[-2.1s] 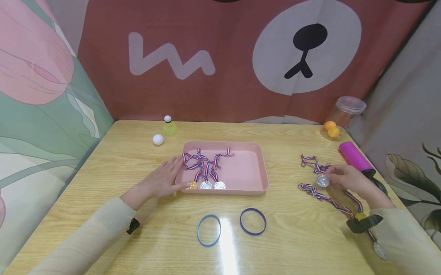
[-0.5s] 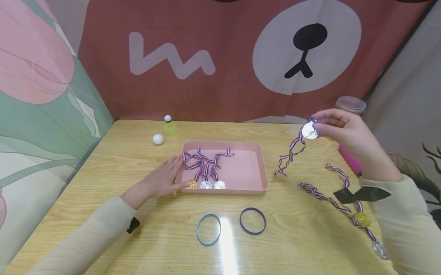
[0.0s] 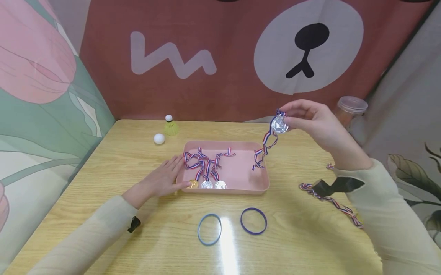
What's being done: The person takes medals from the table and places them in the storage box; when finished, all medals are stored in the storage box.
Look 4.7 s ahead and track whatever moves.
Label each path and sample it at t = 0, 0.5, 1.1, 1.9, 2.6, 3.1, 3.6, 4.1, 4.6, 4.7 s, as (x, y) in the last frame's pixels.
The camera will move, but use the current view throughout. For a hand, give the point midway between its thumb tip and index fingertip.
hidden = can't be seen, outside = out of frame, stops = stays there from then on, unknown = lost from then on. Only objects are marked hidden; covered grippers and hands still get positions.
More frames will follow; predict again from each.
silver medal with striped ribbon: (279, 125) (244, 134) (231, 126) (236, 172) (234, 184) stops
right hand: (283, 116) (245, 126) (232, 120) (236, 165) (233, 183) (233, 183) (240, 173) (281, 162) (339, 173) (348, 179)

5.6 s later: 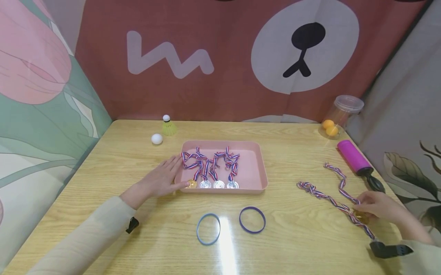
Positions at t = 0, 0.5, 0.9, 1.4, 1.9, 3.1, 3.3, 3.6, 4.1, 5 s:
gold medal with striped ribbon: (360, 215) (359, 212) (356, 198) (350, 176) (338, 153) (257, 143) (249, 145) (246, 157) (247, 179) (245, 185)
right hand: (358, 206) (360, 205) (360, 190) (354, 162) (343, 141) (254, 131) (247, 136) (245, 149) (245, 169) (244, 182)

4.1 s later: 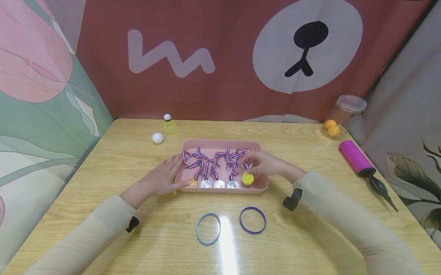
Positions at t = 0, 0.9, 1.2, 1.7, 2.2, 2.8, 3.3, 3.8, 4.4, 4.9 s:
silver medal with striped ribbon: (380, 250) (380, 250) (380, 250) (380, 250) (380, 250) (380, 250) hidden hidden (340, 196) (324, 176)
right hand: (246, 169) (244, 182) (244, 179) (262, 165) (310, 173) (357, 214) unknown

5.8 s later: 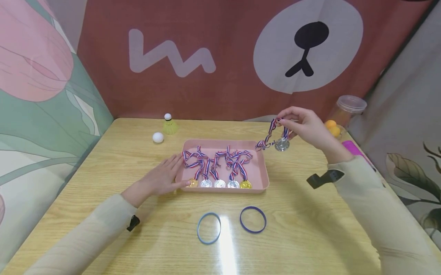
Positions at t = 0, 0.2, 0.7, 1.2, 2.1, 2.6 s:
silver medal with striped ribbon: (282, 144) (273, 143) (261, 154) (259, 175) (257, 182) (257, 183)
right hand: (280, 120) (271, 120) (257, 136) (253, 158) (254, 169) (252, 170)

